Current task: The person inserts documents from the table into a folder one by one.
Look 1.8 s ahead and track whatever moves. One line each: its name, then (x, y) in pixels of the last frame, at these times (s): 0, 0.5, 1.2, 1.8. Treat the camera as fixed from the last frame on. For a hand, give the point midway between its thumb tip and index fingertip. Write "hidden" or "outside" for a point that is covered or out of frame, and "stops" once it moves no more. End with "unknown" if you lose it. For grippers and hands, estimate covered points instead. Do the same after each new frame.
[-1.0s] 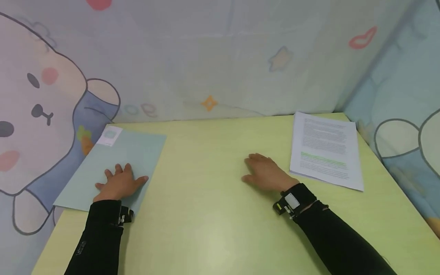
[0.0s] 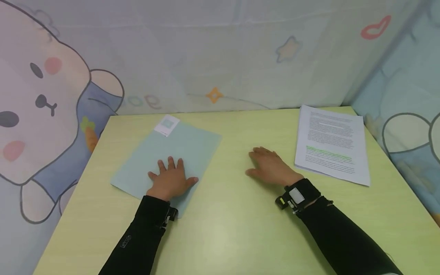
light green folder with metal clip: (168, 161) (193, 164) (218, 165) hidden
left hand: (196, 166) (200, 167) (198, 178) unknown

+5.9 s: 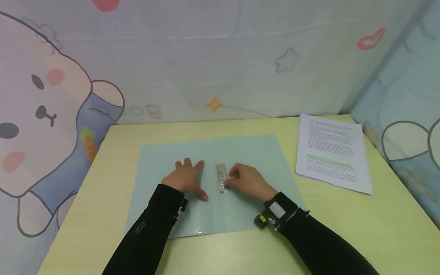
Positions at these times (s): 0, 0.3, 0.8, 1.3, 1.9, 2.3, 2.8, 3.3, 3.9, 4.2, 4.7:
light green folder with metal clip: (212, 183) (212, 184) (212, 185) (213, 185) (213, 184) (214, 184) (214, 183) (214, 182) (197, 181) (197, 181) hidden
right hand: (233, 176) (232, 177) (230, 180) (231, 181) (231, 180) (231, 175) (236, 171) (245, 181) (230, 179) (237, 174) unknown

